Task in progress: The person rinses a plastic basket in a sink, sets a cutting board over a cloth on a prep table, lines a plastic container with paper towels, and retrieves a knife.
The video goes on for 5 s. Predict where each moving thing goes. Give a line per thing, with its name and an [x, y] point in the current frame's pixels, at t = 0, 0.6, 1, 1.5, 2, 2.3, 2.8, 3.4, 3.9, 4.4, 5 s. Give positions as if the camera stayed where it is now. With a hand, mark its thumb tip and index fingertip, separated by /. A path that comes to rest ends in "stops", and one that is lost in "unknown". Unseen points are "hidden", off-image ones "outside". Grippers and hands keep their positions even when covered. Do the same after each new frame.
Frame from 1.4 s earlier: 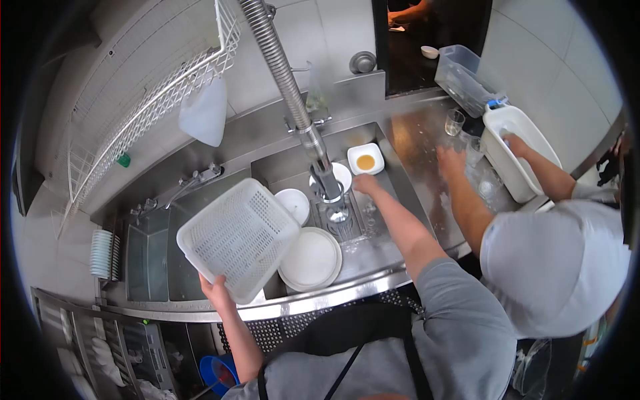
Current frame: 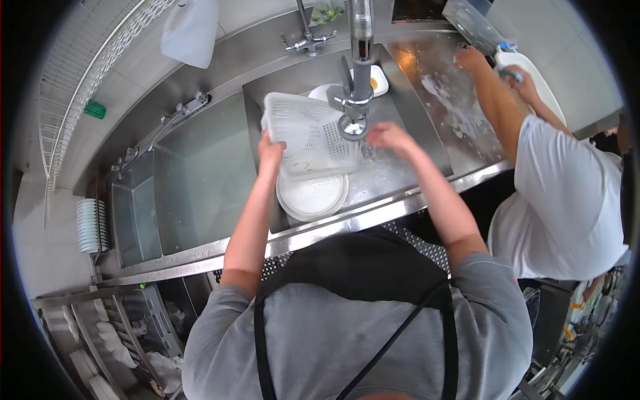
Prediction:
white perforated plastic basket: [312, 138] [346, 144] [345, 142] [338, 123] [341, 111] [339, 108] [332, 106] [341, 113] [363, 134] [355, 144] [366, 151]
pre-rinse spray nozzle: [354, 108] [311, 100] [340, 68] [349, 65] [345, 64] [347, 64] [331, 71] [378, 47] [363, 61] [342, 76] [387, 83]
left hand: [282, 146]/[277, 126] [318, 120]/[323, 120] [313, 130]/[315, 126] [309, 116]/[312, 102] [307, 110]/[309, 96] [303, 109]/[305, 95] [299, 105]/[298, 87] [320, 111]/[342, 97] [344, 142]/[369, 150] [322, 128]/[322, 126] [373, 102]/[380, 103]
right hand: [375, 139]/[367, 129] [283, 69]/[297, 64] [319, 24]/[329, 31] [337, 23]/[338, 26] [336, 22]/[337, 26] [339, 22]/[343, 26] [321, 29]/[327, 33] outside/[395, 7] [359, 10]/[362, 17] [333, 26]/[336, 29] [379, 35]/[383, 40]

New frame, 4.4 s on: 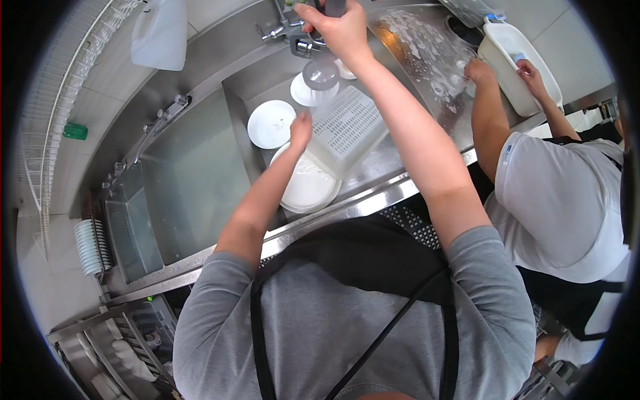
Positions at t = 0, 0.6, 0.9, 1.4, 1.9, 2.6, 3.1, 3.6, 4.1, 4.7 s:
white perforated plastic basket: [345, 128] [357, 135] [357, 135] [340, 131] [329, 119] [328, 115] [330, 119] [294, 146] [280, 174] [246, 172]
pre-rinse spray nozzle: [321, 58] [382, 67] [379, 69] [301, 60] [342, 17] [338, 35] [366, 45] [354, 90] stops
left hand: [308, 115]/[308, 113] [359, 82]/[367, 83] [347, 86]/[350, 86] [302, 140]/[305, 145] [282, 120]/[292, 125] [291, 105]/[295, 115] [296, 104]/[296, 120] [253, 137]/[252, 153] [247, 170]/[252, 187] [190, 198]/[206, 202]
right hand: [304, 5]/[309, 8] [358, 8]/[363, 14] [360, 3]/[365, 12] [293, 18]/[298, 24] outside outside/[319, 4] [317, 21]/[333, 20] [376, 94]/[372, 92] [302, 156]/[297, 141] [289, 121]/[290, 117]

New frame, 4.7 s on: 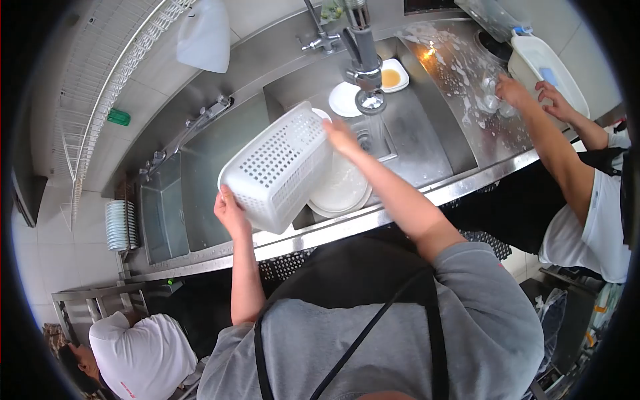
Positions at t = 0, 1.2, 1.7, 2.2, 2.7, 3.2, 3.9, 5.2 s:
white perforated plastic basket: [277, 168] [316, 177] [318, 176] [308, 172] [304, 175] [320, 165] [330, 168] [323, 121]
left hand: [223, 185]/[237, 191] [284, 172]/[285, 187] [273, 174]/[275, 190] [274, 179]/[283, 189] [261, 178]/[269, 192] [271, 161]/[281, 169] [290, 140]/[296, 153] [316, 110]/[315, 107]
right hand: [321, 126]/[323, 123] [339, 143]/[347, 139] [380, 122]/[377, 118] [318, 143]/[321, 131] [315, 129]/[321, 122] [373, 127]/[371, 121] [342, 124]/[339, 116] [341, 114]/[341, 110]

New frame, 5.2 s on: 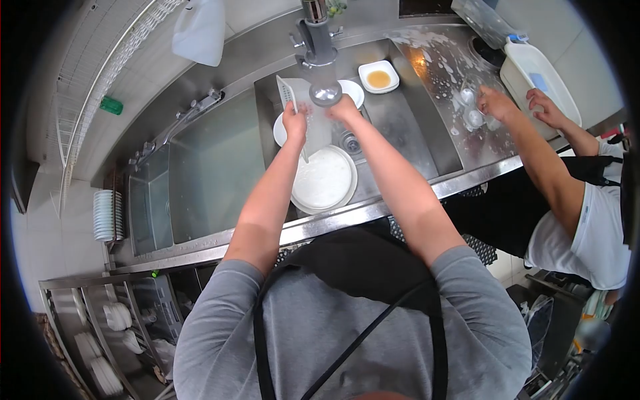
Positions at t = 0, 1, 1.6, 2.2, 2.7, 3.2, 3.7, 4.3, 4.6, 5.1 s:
white perforated plastic basket: [310, 118] [357, 144] [373, 119] [355, 133] [255, 149] [235, 135] [200, 185] [467, 383] [510, 366] [547, 350]
chrome tap handle: [332, 34] [332, 34] [344, 28] [336, 32] [336, 32] [336, 32] [336, 32] hidden hidden hidden
left hand: [303, 106]/[302, 103] [367, 174]/[362, 161] [377, 148]/[369, 139] [340, 153]/[334, 141] [213, 148]/[211, 141] [185, 134]/[190, 131] [156, 179]/[157, 172] [474, 380]/[484, 369] [525, 360]/[526, 353] [555, 346]/[557, 340]
right hand: [328, 111]/[328, 107] [358, 123]/[357, 123] [336, 34]/[345, 29] [331, 29]/[340, 24] [390, 92]/[392, 88] [418, 155]/[420, 149] [433, 266]/[438, 259] [450, 354]/[453, 354] [472, 358]/[474, 359] [521, 366]/[522, 351]

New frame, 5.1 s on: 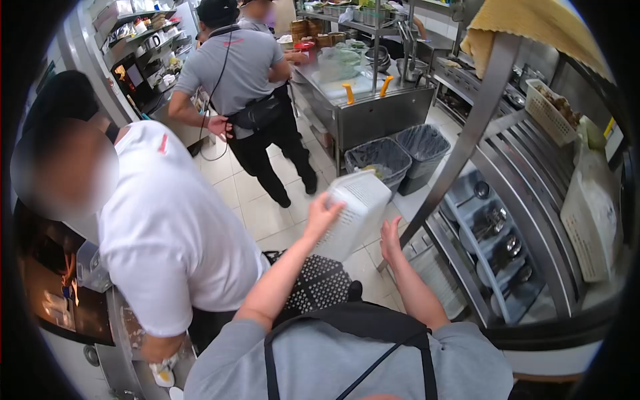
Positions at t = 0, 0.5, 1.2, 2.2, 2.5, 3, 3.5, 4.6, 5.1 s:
white perforated plastic basket: [352, 214] [322, 161] [292, 117] [242, 202] [223, 186] [206, 160] hidden [203, 76] [206, 64]
left hand: [343, 203]/[336, 200] [314, 147]/[310, 151] [291, 116]/[287, 118] [239, 196]/[236, 202] [226, 185]/[225, 191] [206, 167]/[203, 171] [187, 163]/[185, 168] [201, 78]/[201, 77] [207, 65]/[209, 64]
right hand: [398, 217]/[384, 216] [383, 164]/[373, 175] [371, 145]/[376, 161] [308, 142]/[311, 142] [266, 138]/[269, 138] [244, 126]/[247, 126] [226, 115]/[229, 116] [218, 86]/[221, 87] [216, 63]/[218, 66]

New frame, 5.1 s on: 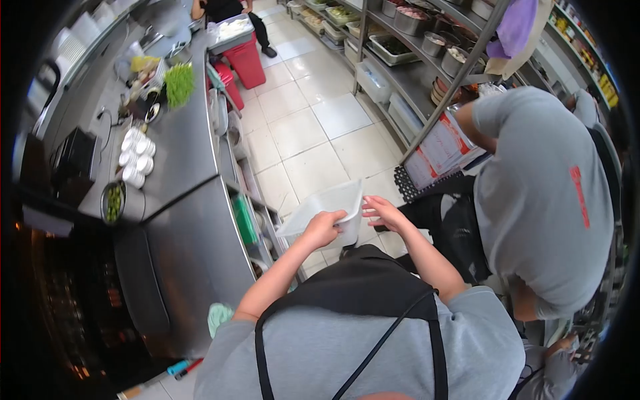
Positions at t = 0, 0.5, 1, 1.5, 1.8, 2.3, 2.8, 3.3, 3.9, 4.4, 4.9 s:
white perforated plastic basket: [325, 213] [302, 99] [307, 39] [302, 23] [288, 25] [294, 17] [298, 19] [302, 14] [322, 18] [323, 28] hidden
left hand: [339, 231]/[342, 218] [307, 127]/[311, 123] [284, 45]/[273, 53] [285, 30]/[285, 36] [274, 27]/[275, 31] [282, 18]/[282, 22] [286, 17]/[286, 21] [287, 10]/[289, 12] [314, 14]/[309, 20] [322, 23]/[325, 29] [297, 35]/[297, 35]
right hand: [365, 201]/[363, 198] [320, 110]/[324, 109] [319, 44]/[323, 46] [314, 23]/[313, 25] [308, 23]/[312, 29] [320, 36]/[321, 39] [329, 29]/[334, 29] [329, 34]/[332, 33] [317, 33]/[323, 34] [326, 47]/[335, 49] [312, 32]/[313, 34]

